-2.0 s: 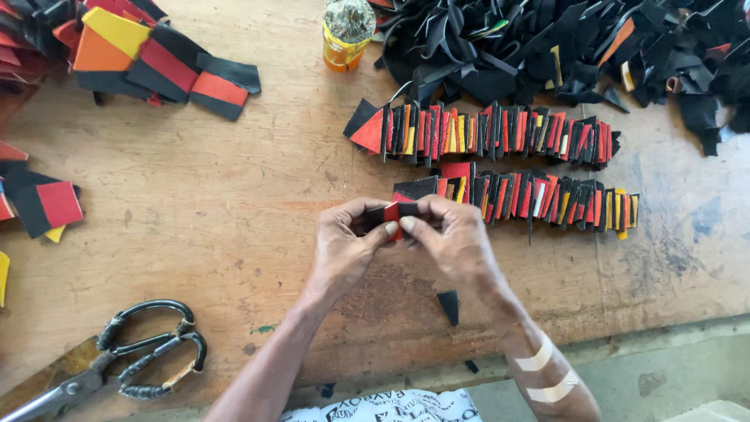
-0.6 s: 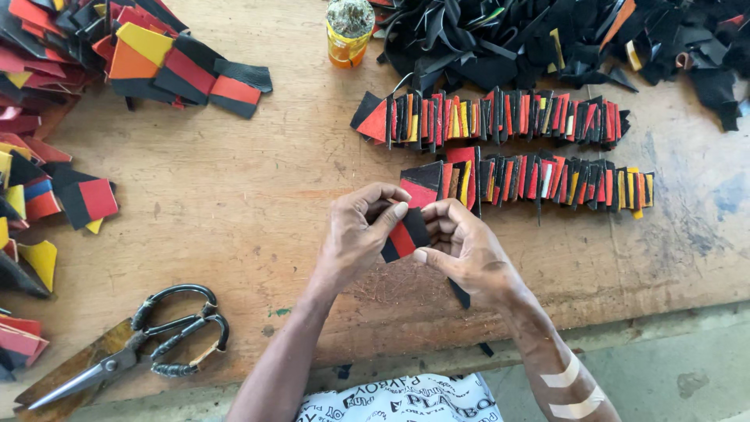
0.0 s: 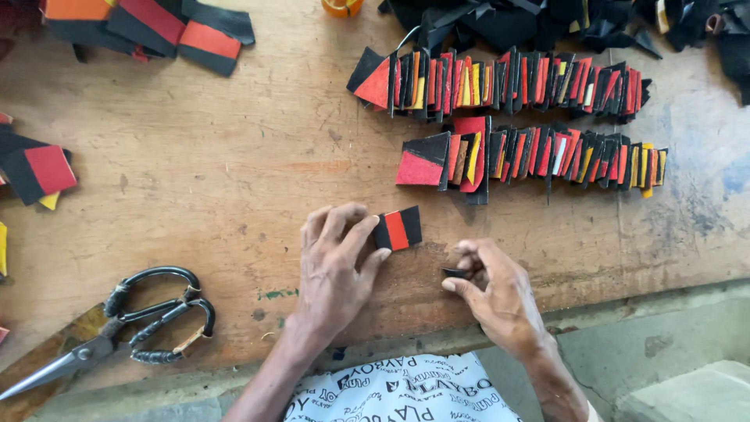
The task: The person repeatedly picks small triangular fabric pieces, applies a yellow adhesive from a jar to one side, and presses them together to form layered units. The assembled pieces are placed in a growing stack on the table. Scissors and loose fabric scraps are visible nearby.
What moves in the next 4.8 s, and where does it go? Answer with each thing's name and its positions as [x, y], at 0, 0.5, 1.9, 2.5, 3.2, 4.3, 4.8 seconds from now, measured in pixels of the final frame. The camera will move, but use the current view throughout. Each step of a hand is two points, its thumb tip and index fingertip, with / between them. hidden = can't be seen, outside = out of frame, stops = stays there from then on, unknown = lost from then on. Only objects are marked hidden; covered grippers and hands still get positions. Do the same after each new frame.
black patch with red center stripe: [397, 230] [396, 234] [341, 146] outside outside stops
small black triangular scrap: [455, 273] [416, 255] [447, 263] stops
left hand: [383, 254]/[374, 218] [387, 259]/[380, 235] [318, 153]/[314, 137] [228, 4]/outside [632, 126]/[677, 94] [645, 106]/[667, 84] [647, 100]/[671, 78]
right hand: [449, 284]/[461, 252] [413, 253]/[418, 242] [462, 237]/[465, 215] [498, 232]/[506, 206] [616, 110]/[635, 104] [661, 103]/[680, 89] [680, 93]/[688, 86]

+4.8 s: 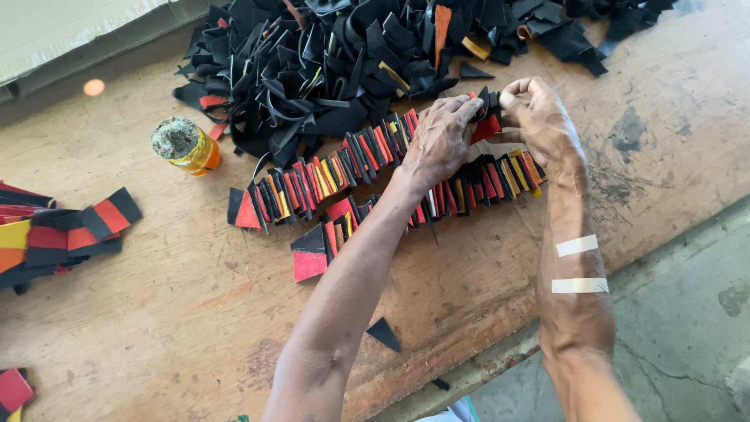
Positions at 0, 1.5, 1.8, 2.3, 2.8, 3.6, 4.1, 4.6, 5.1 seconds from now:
red and black fabric piece: [486, 127] [487, 129] [487, 130] [489, 126] [489, 130] [503, 122] [527, 130] [530, 147] [530, 157]
black fabric strip: [490, 103] [491, 106] [490, 100] [488, 99] [489, 103] [501, 99] [519, 101] [518, 116] [518, 126]
left hand: [473, 122]/[479, 99] [469, 128]/[479, 99] [473, 135]/[485, 100] [470, 134]/[487, 103] [475, 136]/[487, 101] [468, 120]/[475, 90] [481, 141]/[483, 129] [482, 146]/[487, 120] [464, 116]/[472, 106]
right hand: [501, 102]/[506, 94] [505, 97]/[506, 97] [491, 111]/[506, 93] [486, 112]/[503, 92] [494, 115]/[507, 94] [514, 95]/[517, 83] [532, 101]/[533, 85] [534, 114]/[535, 96] [535, 125]/[534, 107]

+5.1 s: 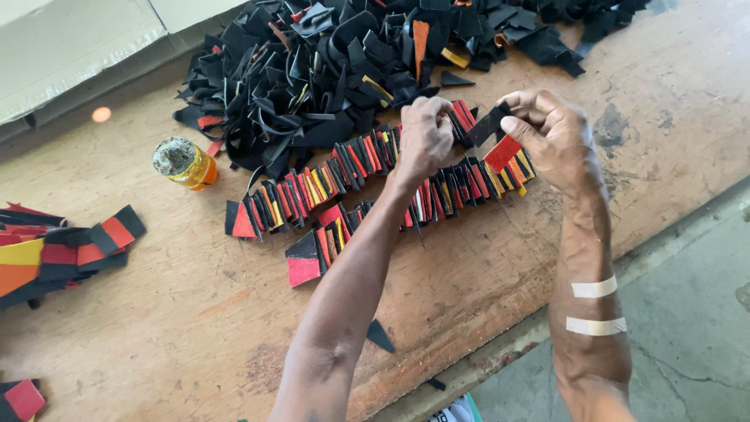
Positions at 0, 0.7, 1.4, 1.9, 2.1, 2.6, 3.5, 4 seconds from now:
red and black fabric piece: [503, 152] [400, 249] [277, 333] [275, 333] [278, 329] [271, 330] stops
black fabric strip: [489, 124] [376, 226] [283, 355] [280, 354] [284, 349] [277, 354] [287, 384] [286, 364]
left hand: [443, 119]/[450, 109] [388, 252]/[370, 234] [277, 344]/[272, 322] [277, 341]/[271, 324] [271, 334]/[272, 323] [273, 341]/[268, 325] [265, 336]/[258, 320] [268, 337]/[258, 320]
right hand: [505, 122]/[503, 106] [389, 223]/[384, 206] [308, 372]/[281, 365] [296, 355]/[277, 322] [304, 336]/[284, 315] [294, 355]/[271, 333] [296, 369]/[287, 361] [268, 343]/[268, 318]

